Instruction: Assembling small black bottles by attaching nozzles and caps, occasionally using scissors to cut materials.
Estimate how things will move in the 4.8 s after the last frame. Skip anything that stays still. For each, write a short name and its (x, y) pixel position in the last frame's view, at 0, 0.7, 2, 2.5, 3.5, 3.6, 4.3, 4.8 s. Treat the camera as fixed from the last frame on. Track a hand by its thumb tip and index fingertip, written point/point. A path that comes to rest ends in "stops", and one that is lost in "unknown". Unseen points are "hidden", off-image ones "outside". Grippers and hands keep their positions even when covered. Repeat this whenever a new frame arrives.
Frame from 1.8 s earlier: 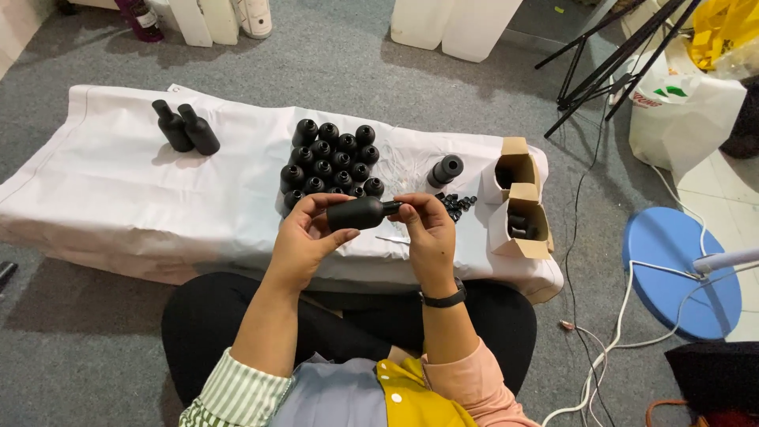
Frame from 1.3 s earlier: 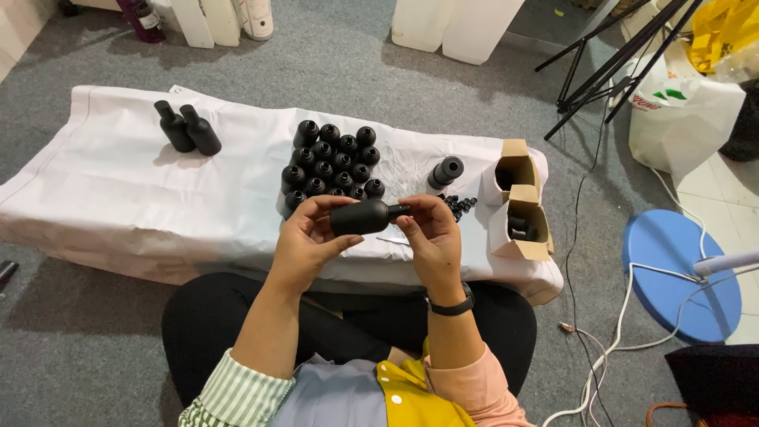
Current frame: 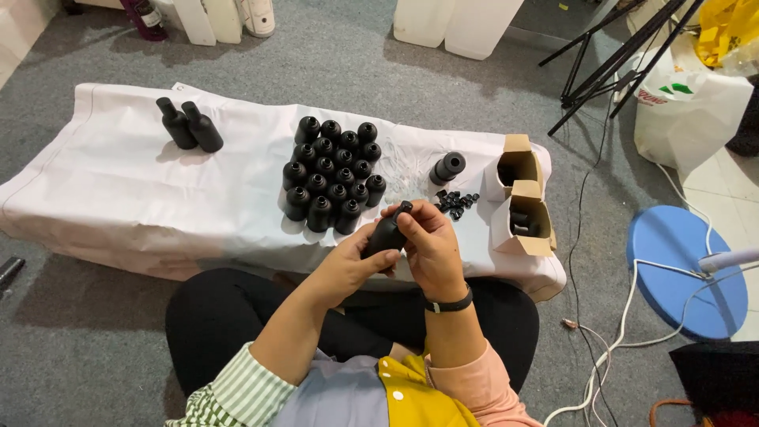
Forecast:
small matte black bottle: (387, 236) (386, 250) (347, 206) (356, 209) (357, 208) (357, 208) (371, 214) (361, 213)
black bottle cap: hidden hidden hidden hidden hidden hidden (521, 212) (537, 197)
left hand: (396, 253)/(398, 237) (370, 229)/(402, 249) (348, 207)/(367, 193) (357, 206)/(375, 202) (356, 201)/(384, 197) (354, 200)/(382, 197) (366, 223)/(370, 201) (387, 236)/(361, 197)
right hand: (404, 214)/(400, 212) (406, 213)/(405, 213) (526, 191)/(527, 189) (514, 221)/(515, 205) (510, 232)/(510, 215) (508, 231)/(506, 216) (510, 228)/(511, 215) (526, 205)/(537, 191)

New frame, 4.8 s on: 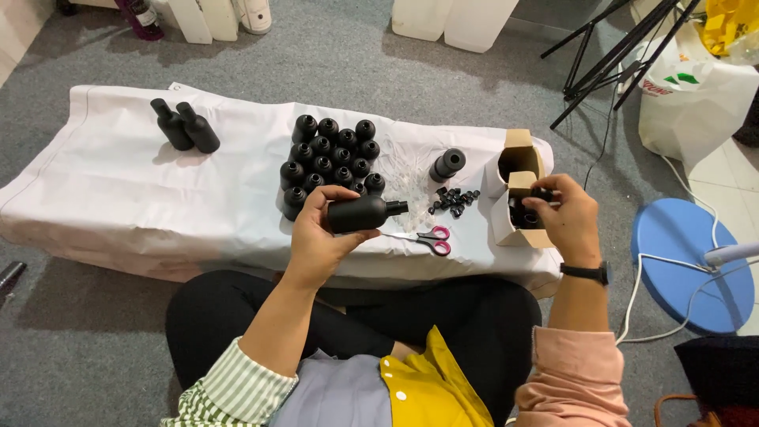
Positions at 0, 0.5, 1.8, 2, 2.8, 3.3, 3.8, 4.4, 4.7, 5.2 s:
small matte black bottle: (359, 213) (350, 217) (348, 221) (349, 222) (349, 221) (354, 224) (354, 224) (358, 229) (355, 228) (352, 226)
black bottle cap: (540, 195) (447, 207) (402, 218) (399, 218) (400, 217) (402, 220) (402, 223) (407, 228) (405, 229) (401, 226)
left hand: (386, 236)/(359, 196) (375, 236)/(348, 202) (371, 246)/(351, 206) stops
right hand: (528, 203)/(539, 188) (461, 213)/(458, 194) (413, 223)/(411, 213) (410, 223)/(408, 214) (410, 221)/(407, 207) (416, 217)/(406, 213) (415, 225)/(407, 225) (411, 227)/(407, 223) (411, 227)/(403, 226) (406, 222)/(399, 226)

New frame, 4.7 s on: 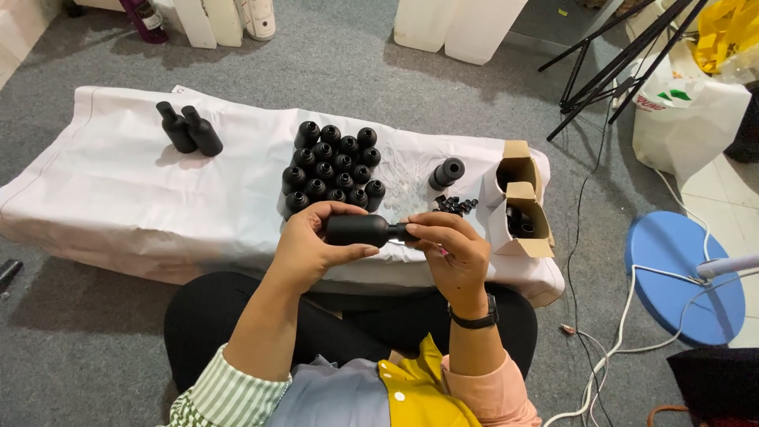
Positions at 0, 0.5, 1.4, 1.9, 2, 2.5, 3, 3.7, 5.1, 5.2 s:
small matte black bottle: (358, 230) (355, 228) (365, 241) (367, 238) (367, 234) (367, 219) (365, 212) (397, 220) (387, 233) (386, 236)
black bottle cap: (408, 231) (404, 228) (412, 241) (412, 230) (413, 225) (410, 212) (402, 208) (409, 186) (382, 202) (383, 206)
left hand: (376, 253)/(363, 214) (374, 252)/(360, 211) (377, 242)/(364, 243) (364, 211)/(362, 240) (359, 205)/(359, 235) (363, 192)/(360, 227) (365, 189)/(356, 214) (377, 203)/(362, 186) (383, 193)/(398, 200) (383, 195)/(399, 209)
right hand: (413, 229)/(406, 228) (409, 224)/(402, 227) (413, 239)/(413, 239) (414, 231)/(410, 221) (410, 227)/(407, 215) (408, 216)/(402, 196) (401, 212)/(396, 193) (398, 223)/(405, 200) (369, 235)/(383, 222) (374, 231)/(377, 227)

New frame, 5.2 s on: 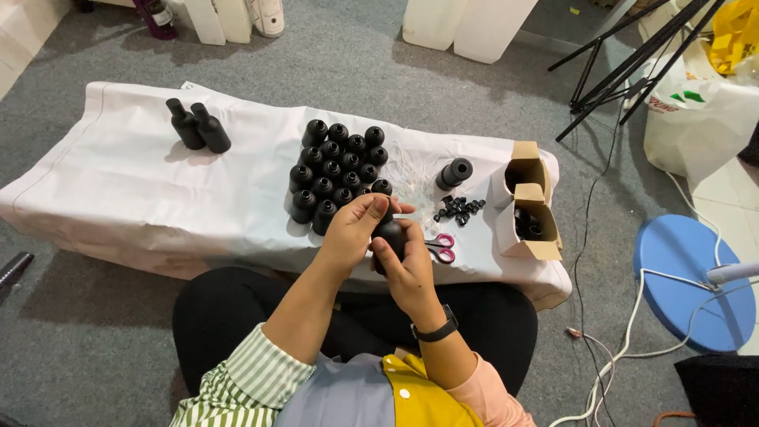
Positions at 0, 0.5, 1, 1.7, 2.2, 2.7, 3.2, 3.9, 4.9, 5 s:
small matte black bottle: (389, 238) (391, 259) (383, 249) (387, 256) (380, 257) (380, 260) (384, 249) (384, 257) (399, 239) (399, 232)
black bottle cap: (387, 208) (391, 220) (380, 218) (382, 218) (380, 221) (379, 223) (380, 216) (382, 218) (418, 207) (415, 204)
left hand: (387, 197)/(402, 211) (382, 216)/(408, 223) (379, 201)/(394, 219) (377, 205)/(386, 228) (384, 209)/(395, 231) (377, 209)/(393, 230) (387, 212)/(396, 227) (374, 207)/(400, 221) (378, 231)/(379, 206) (388, 242)/(403, 230)
right hand: (377, 233)/(380, 229) (409, 238)/(385, 250) (373, 247)/(379, 236) (405, 241)/(373, 246) (390, 248)/(382, 245) (402, 243)/(369, 250) (373, 252)/(385, 243) (407, 242)/(377, 252) (420, 243)/(397, 228) (410, 241)/(404, 216)

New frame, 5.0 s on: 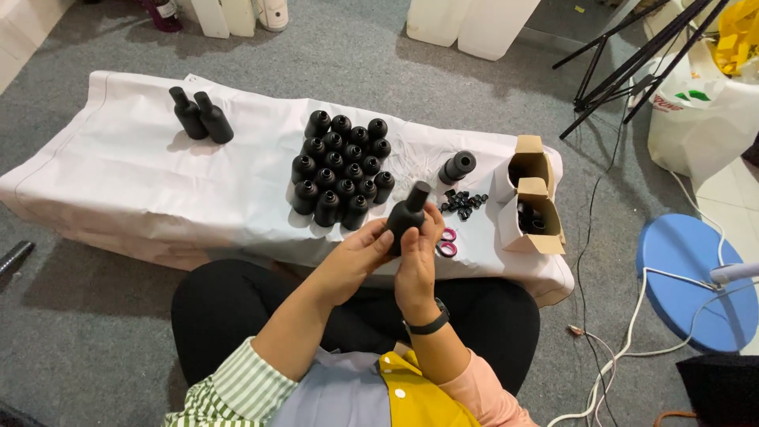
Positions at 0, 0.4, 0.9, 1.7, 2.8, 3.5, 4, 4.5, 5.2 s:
small matte black bottle: (403, 222) (370, 220) (369, 223) (374, 234) (386, 227) (378, 242) (373, 238) (380, 245) (382, 246)
black bottle cap: (419, 195) (410, 209) (410, 226) (414, 238) (403, 194) (392, 207) (389, 209) (394, 204) (397, 211)
left hand: (392, 232)/(407, 220) (361, 217)/(363, 214) (368, 219)/(359, 223) (370, 234)/(367, 228) (388, 233)/(392, 226) (390, 247)/(394, 250) (395, 248)/(384, 256) (377, 229)/(395, 245) (391, 242)/(391, 246)
right hand: (414, 230)/(408, 206) (408, 220)/(417, 189) (400, 228)/(403, 215) (418, 228)/(416, 255) (412, 189)/(394, 180) (401, 194)/(380, 192) (402, 200)/(378, 197) (414, 199)/(380, 188) (410, 201)/(389, 200)

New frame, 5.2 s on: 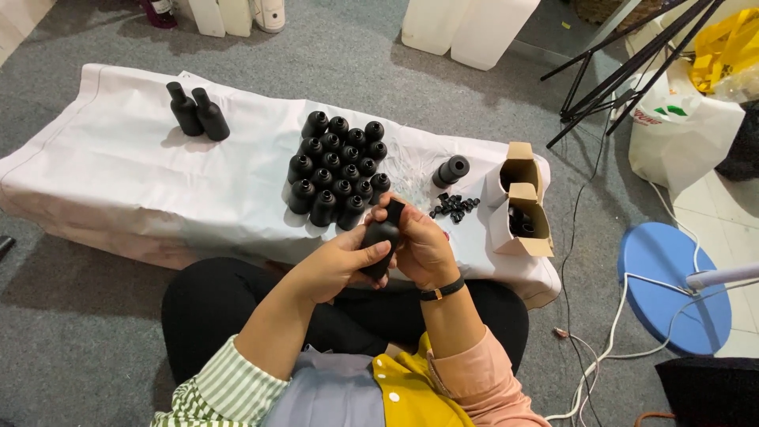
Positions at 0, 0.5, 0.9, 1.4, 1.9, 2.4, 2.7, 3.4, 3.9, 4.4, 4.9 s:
small matte black bottle: (379, 246) (372, 211) (377, 230) (384, 242) (390, 246) (399, 227) (400, 235) (399, 246) (393, 237) (392, 240) (397, 249)
black bottle cap: (395, 211) (370, 178) (373, 196) (393, 206) (394, 206) (393, 192) (398, 197) (398, 208) (387, 204) (390, 202) (395, 210)
left hand: (389, 241)/(389, 246) (372, 206)/(372, 199) (376, 190)/(393, 208) (394, 192)/(400, 221) (393, 195)/(409, 219) (398, 183)/(408, 201) (401, 190)/(411, 209) (396, 200)/(409, 216) (398, 216)/(391, 172) (391, 210)/(395, 186) (394, 208)/(402, 195)
right hand: (408, 202)/(387, 200) (388, 226)/(376, 200) (376, 243)/(372, 215) (396, 248)/(374, 238) (417, 243)/(375, 243) (393, 239)/(405, 209) (411, 241)/(399, 218) (414, 239)/(380, 241) (399, 242)/(392, 228) (426, 232)/(378, 240) (423, 240)/(380, 248)

